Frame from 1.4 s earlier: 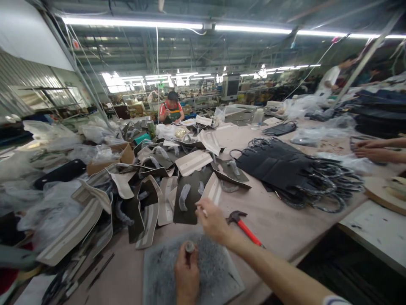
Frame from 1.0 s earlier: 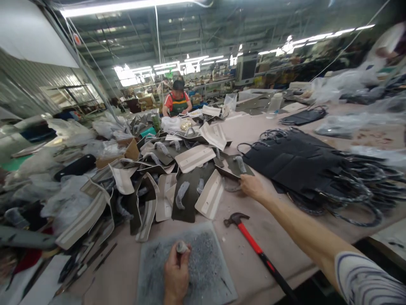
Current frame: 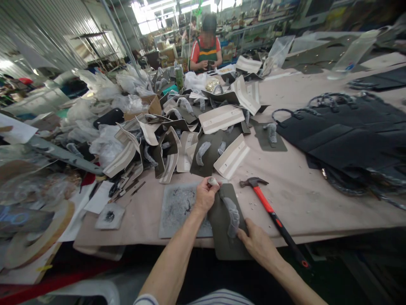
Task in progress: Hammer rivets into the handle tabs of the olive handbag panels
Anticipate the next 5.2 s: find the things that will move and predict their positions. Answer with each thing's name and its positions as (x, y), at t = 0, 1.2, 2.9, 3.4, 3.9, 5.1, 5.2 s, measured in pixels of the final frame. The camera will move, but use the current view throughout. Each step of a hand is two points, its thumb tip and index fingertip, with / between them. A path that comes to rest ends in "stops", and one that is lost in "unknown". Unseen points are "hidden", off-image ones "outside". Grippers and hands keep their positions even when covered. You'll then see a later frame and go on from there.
red and black claw hammer: (271, 213) (267, 204) hidden (274, 214) (274, 214) (267, 206) (267, 206)
metal rivet punch: (213, 182) (221, 186) hidden (199, 168) (198, 190) (205, 187) (205, 187)
olive panel with wrapped handle: (230, 220) (230, 220) hidden (220, 206) (216, 229) (219, 223) (219, 223)
left hand: (219, 184)/(215, 180) (223, 190)/(225, 189) unknown
right hand: (238, 228)/(241, 230) (270, 216)/(273, 213) unknown

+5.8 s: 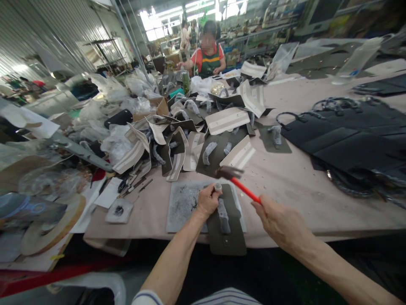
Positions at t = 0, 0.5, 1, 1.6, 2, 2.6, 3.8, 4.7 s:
red and black claw hammer: (249, 193) (249, 200) (272, 206) stops
metal rivet punch: (218, 188) (217, 192) (218, 189) (201, 188) (201, 188) (202, 187) (202, 188) (214, 185)
olive panel with wrapped handle: (228, 147) (228, 147) (228, 147) (228, 147) (228, 147) (228, 147) (237, 183) (229, 220)
olive panel with wrapped handle: (239, 156) (239, 156) (239, 156) (239, 156) (239, 156) (235, 160) (244, 162) (245, 161)
left hand: (218, 193)/(221, 192) (219, 193)/(222, 191) (220, 193)/(222, 191) (207, 189)/(206, 188) unknown
right hand: (255, 203)/(263, 211) (254, 208)/(264, 215) (241, 209)/(243, 198) (224, 206)/(223, 200) unknown

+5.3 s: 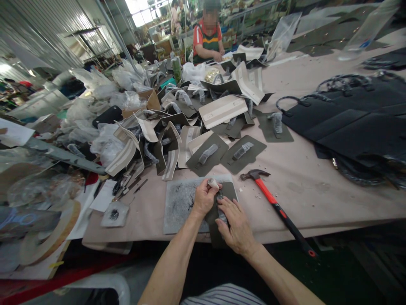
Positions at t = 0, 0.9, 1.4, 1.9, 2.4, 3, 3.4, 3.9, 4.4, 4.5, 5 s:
red and black claw hammer: (275, 205) (275, 205) (274, 207) (343, 153) (266, 198) (275, 209) (275, 209) (275, 209) (275, 209) (267, 194) (273, 213)
metal rivet punch: (213, 183) (216, 187) (220, 188) (219, 187) (219, 188) (215, 181) (199, 170) (210, 179) (212, 180) (212, 181) (215, 181)
left hand: (218, 186)/(217, 184) (219, 192)/(222, 188) (220, 192)/(224, 190) (220, 192)/(224, 190) (220, 193)/(224, 191) (222, 186)/(221, 185) (208, 172)/(205, 170) (217, 182)/(214, 178) (219, 183)/(217, 181) (219, 183)/(217, 182) (219, 187)/(221, 186)
right hand: (219, 220)/(216, 208) (248, 208)/(249, 197) (265, 198)/(265, 205) (294, 188)/(288, 196) (268, 203)/(272, 210) (227, 227)/(221, 222) (225, 204)/(226, 202) (220, 202)/(222, 198) (239, 199)/(241, 195) (253, 199)/(257, 194) (264, 200)/(264, 203)

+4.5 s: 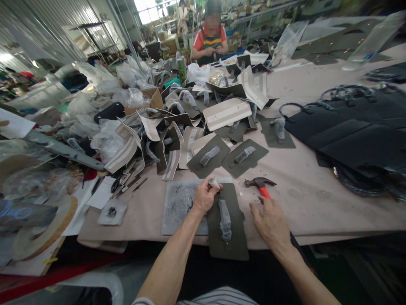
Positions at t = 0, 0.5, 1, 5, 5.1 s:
red and black claw hammer: (269, 200) (274, 219) (255, 195) (273, 224) (273, 224)
metal rivet punch: (213, 183) (217, 183) (221, 190) (201, 187) (201, 190)
left hand: (220, 186)/(218, 185) (220, 190)/(223, 189) (221, 192)/(225, 191) (205, 192)/(204, 189) (205, 192)/(204, 189)
right hand: (254, 204)/(258, 199) (265, 206)/(265, 208) (255, 194)/(262, 202) unknown

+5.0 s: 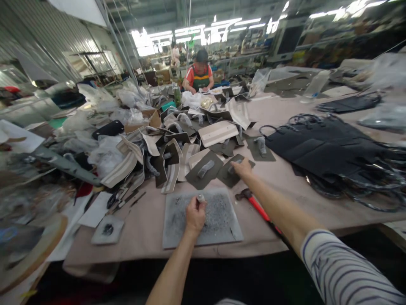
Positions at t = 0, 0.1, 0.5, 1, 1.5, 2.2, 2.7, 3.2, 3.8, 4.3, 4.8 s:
red and black claw hammer: (259, 209) (259, 209) (259, 209) (259, 209) (259, 209) (274, 228) (264, 175) (256, 202) (272, 217) stops
metal rivet punch: (200, 199) (201, 201) (196, 200) (211, 191) (212, 193) (218, 195) (219, 195) (219, 197) (211, 188) (203, 188) (212, 196)
olive panel with wrapped handle: hidden (236, 173) (231, 216) (225, 228) (227, 226) (228, 229) (228, 229) (228, 229) (229, 230) (229, 226) (225, 230)
left hand: (205, 203)/(204, 201) (205, 203)/(203, 201) (201, 200)/(199, 198) (219, 195)/(215, 192) (218, 197)/(217, 193) (220, 199)/(222, 199) (220, 200)/(223, 200) (221, 201)/(224, 199) (219, 194)/(218, 193) (210, 189)/(207, 188) (218, 199)/(216, 196)

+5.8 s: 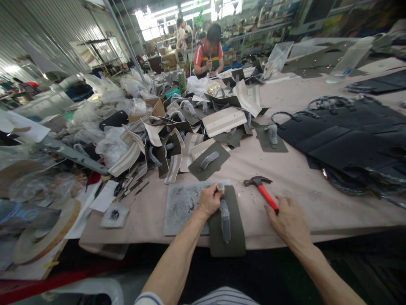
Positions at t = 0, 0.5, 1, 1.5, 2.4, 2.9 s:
red and black claw hammer: (271, 202) (269, 187) (276, 184) (263, 200) (266, 206) (266, 206)
metal rivet punch: (220, 188) (221, 188) (221, 189) (221, 191) (207, 183) (210, 182)
left hand: (221, 192)/(224, 190) (222, 193)/(225, 192) (222, 194)/(226, 192) (222, 194)/(225, 194) (210, 183)/(213, 184) (215, 186)/(214, 182)
right hand: (265, 205)/(271, 201) (263, 196)/(267, 205) (269, 195)/(274, 204) (262, 208)/(267, 209) unknown

